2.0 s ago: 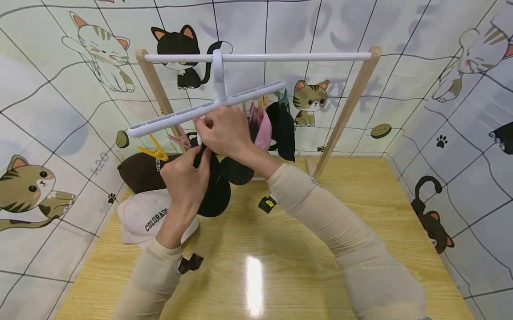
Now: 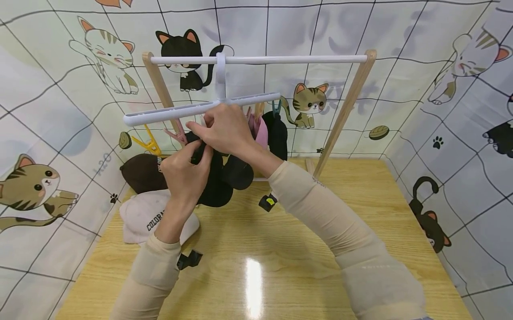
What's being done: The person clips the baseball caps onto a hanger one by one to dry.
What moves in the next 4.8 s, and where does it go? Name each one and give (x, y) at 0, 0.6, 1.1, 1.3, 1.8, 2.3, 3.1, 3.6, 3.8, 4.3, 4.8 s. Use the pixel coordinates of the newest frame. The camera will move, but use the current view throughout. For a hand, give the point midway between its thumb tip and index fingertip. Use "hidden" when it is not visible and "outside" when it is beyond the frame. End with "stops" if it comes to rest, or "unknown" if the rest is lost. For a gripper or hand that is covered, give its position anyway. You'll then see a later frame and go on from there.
white clip hanger: (218, 105) (225, 102) (240, 98) (249, 98) (265, 95) (269, 95) (267, 96) (265, 94) stops
black baseball cap: (216, 176) (219, 169) (243, 158) stops
white Colorado baseball cap: (154, 218) (154, 218) (154, 218) (154, 218) (154, 218) (154, 218) (154, 218) (156, 226) (156, 227) (159, 229) (162, 231)
left hand: (208, 142) (211, 153) (208, 164) (205, 169) (195, 183) (161, 191) (136, 197) (131, 199) (132, 200) (139, 206) (145, 204)
right hand: (204, 131) (211, 126) (227, 123) (233, 121) (250, 117) (253, 116) (253, 116) (254, 116) (251, 117) (235, 113) (219, 103)

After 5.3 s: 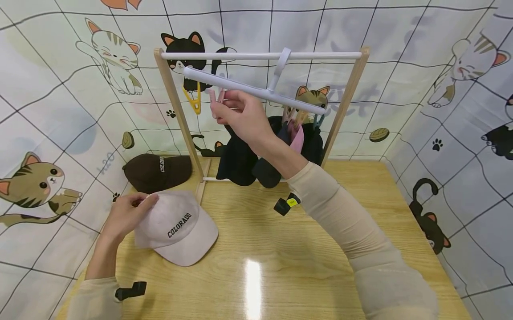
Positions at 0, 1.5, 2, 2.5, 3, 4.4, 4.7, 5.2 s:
white Colorado baseball cap: (176, 226) (196, 224) (200, 226) (204, 222) (205, 216) (218, 203) stops
left hand: (158, 200) (189, 198) (192, 198) (196, 196) (199, 190) (209, 184) stops
right hand: (218, 101) (222, 100) (222, 101) (220, 107) (218, 112) (216, 122) stops

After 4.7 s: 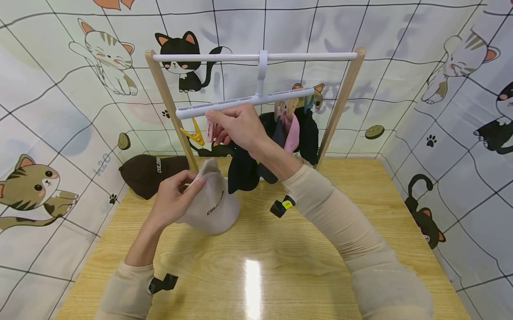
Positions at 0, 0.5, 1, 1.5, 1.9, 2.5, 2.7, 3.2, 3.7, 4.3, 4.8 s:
white Colorado baseball cap: (210, 201) (211, 202) (211, 201) (214, 196) (216, 191) (214, 186) (214, 184) (211, 183) (211, 184) (214, 186) (215, 186)
left hand: (206, 183) (207, 184) (207, 184) (212, 177) (213, 169) (212, 159) (212, 157) (211, 153) (209, 151) (212, 150) (215, 149)

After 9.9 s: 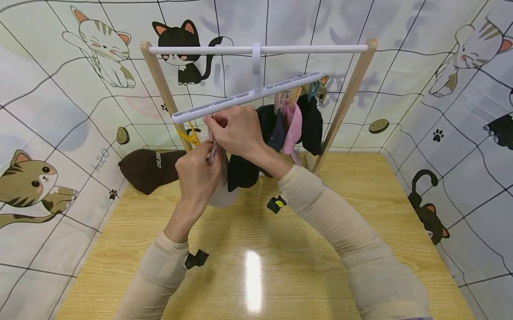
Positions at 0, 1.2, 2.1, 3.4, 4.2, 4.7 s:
white Colorado baseball cap: (222, 179) (221, 181) (218, 174) (179, 153) stops
left hand: (220, 147) (218, 143) (217, 148) (168, 154) (147, 159) (136, 164)

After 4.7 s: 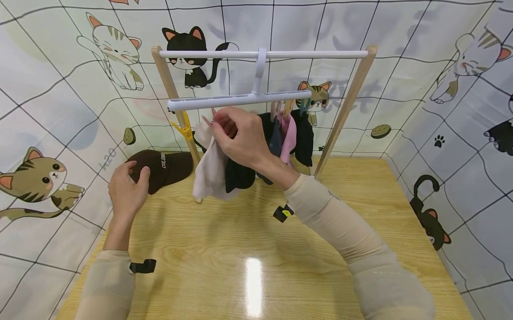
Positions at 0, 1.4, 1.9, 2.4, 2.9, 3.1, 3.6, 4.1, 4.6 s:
left hand: (143, 164) (138, 169) (139, 169) (137, 172) (138, 174) (140, 173) (148, 169) (146, 167) (138, 166)
right hand: (217, 123) (196, 118) (188, 117) (184, 115) (184, 107) (184, 105) (180, 100) (175, 97) (168, 97)

